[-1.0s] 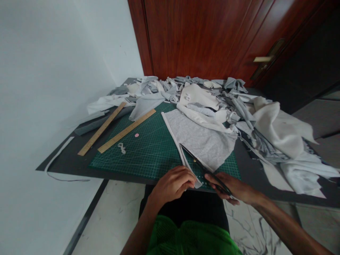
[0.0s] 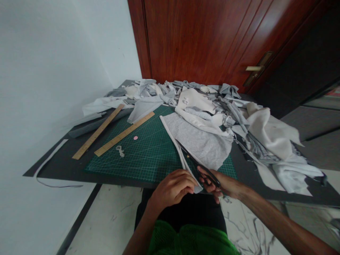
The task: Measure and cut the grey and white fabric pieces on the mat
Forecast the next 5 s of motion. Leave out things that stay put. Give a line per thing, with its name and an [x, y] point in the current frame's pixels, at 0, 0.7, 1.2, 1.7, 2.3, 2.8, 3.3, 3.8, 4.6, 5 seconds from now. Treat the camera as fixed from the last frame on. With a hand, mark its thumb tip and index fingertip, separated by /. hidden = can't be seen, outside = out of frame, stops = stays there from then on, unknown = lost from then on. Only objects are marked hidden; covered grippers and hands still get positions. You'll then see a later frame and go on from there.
black scissors: [195, 162] [195, 159] [194, 158] stops
left hand: [195, 190]/[194, 194] [193, 190]/[193, 194] [194, 191]/[193, 195] [195, 191]/[194, 194] [178, 146]/[173, 143] [176, 145]/[167, 135] stops
right hand: [195, 167]/[202, 182] [195, 166]/[202, 180] [192, 163]/[200, 177] [197, 164]/[204, 175] [197, 163]/[204, 174] [197, 163]/[203, 175] [198, 162]/[205, 173] stops

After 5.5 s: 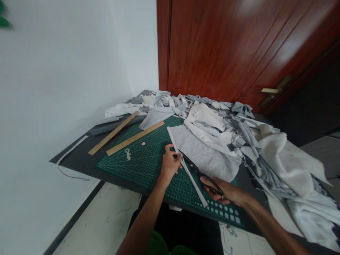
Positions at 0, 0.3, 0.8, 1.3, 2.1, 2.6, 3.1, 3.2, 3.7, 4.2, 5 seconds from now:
black scissors: [197, 170] [197, 170] [197, 171] [197, 170] [192, 164] [187, 159] [187, 160] [187, 160] [186, 158] stops
left hand: [181, 155]/[175, 146] [180, 154]/[174, 146] [180, 154]/[174, 146] [180, 154]/[174, 146] [179, 154]/[171, 144] [180, 154]/[170, 143] [178, 154]/[172, 144] [179, 154]/[172, 144] [179, 155]/[177, 147] [180, 154]/[181, 151] [175, 147]/[176, 151]
right hand: [200, 178]/[207, 191] [199, 177]/[207, 190] [199, 177]/[207, 191] [199, 178]/[207, 191] [192, 169]/[199, 184] [188, 164]/[194, 178] [188, 163]/[194, 179] [188, 162]/[194, 179] [187, 161]/[191, 176] [185, 163]/[191, 177] [185, 164]/[189, 178]

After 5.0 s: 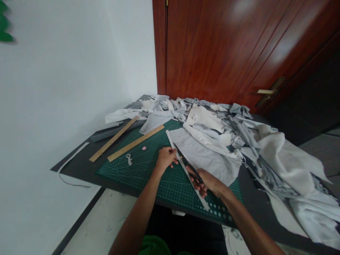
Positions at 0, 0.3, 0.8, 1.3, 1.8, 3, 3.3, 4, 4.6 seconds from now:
left hand: [176, 150]/[177, 154] [175, 151]/[177, 155] [176, 151]/[177, 156] [175, 151]/[177, 156] [176, 151]/[177, 156] [175, 151]/[176, 156] [175, 151]/[176, 155] [175, 151]/[176, 155] [171, 143]/[169, 147]
right hand: [186, 168]/[191, 182] [186, 167]/[191, 181] [185, 168]/[192, 181] [186, 166]/[194, 180] [186, 166]/[194, 179] [190, 164]/[198, 176] [189, 165]/[198, 176] [189, 165]/[198, 176] [191, 162]/[197, 174]

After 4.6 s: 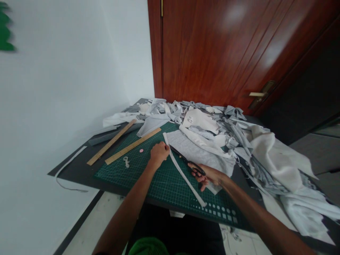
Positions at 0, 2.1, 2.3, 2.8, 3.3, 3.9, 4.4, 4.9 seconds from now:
black scissors: [185, 160] hidden [176, 154] stops
left hand: [168, 145]/[166, 149] [166, 147]/[163, 143] [166, 147]/[162, 142] stops

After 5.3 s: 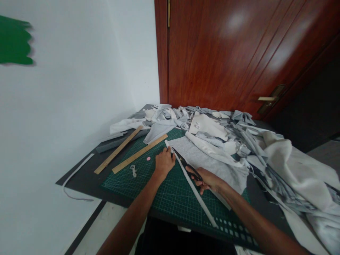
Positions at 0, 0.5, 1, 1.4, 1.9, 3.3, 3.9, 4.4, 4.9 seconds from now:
black scissors: [184, 162] [184, 162] [181, 159] [179, 156] [179, 156] [178, 153] [177, 153] [175, 152] [184, 155]

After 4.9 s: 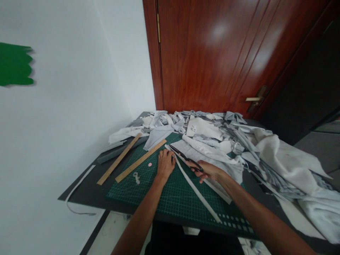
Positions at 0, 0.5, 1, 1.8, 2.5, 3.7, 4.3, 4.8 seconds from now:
black scissors: [184, 157] [239, 181] [253, 179] [205, 158] [205, 158] [208, 158] [274, 185] hidden
light grey fabric piece: [207, 161] [207, 161] [207, 161] [207, 161] [204, 163] [206, 168] [212, 167] [212, 168]
narrow light grey fabric strip: [190, 182] [187, 181] [174, 170] [151, 150] stops
left hand: [173, 158]/[175, 156] [170, 160]/[174, 163] unknown
right hand: [185, 163]/[193, 172] [247, 193]/[256, 205] [261, 190]/[269, 200] [209, 164]/[218, 170] [211, 164]/[219, 171] [212, 164]/[222, 171] [268, 200]/[265, 204] unknown

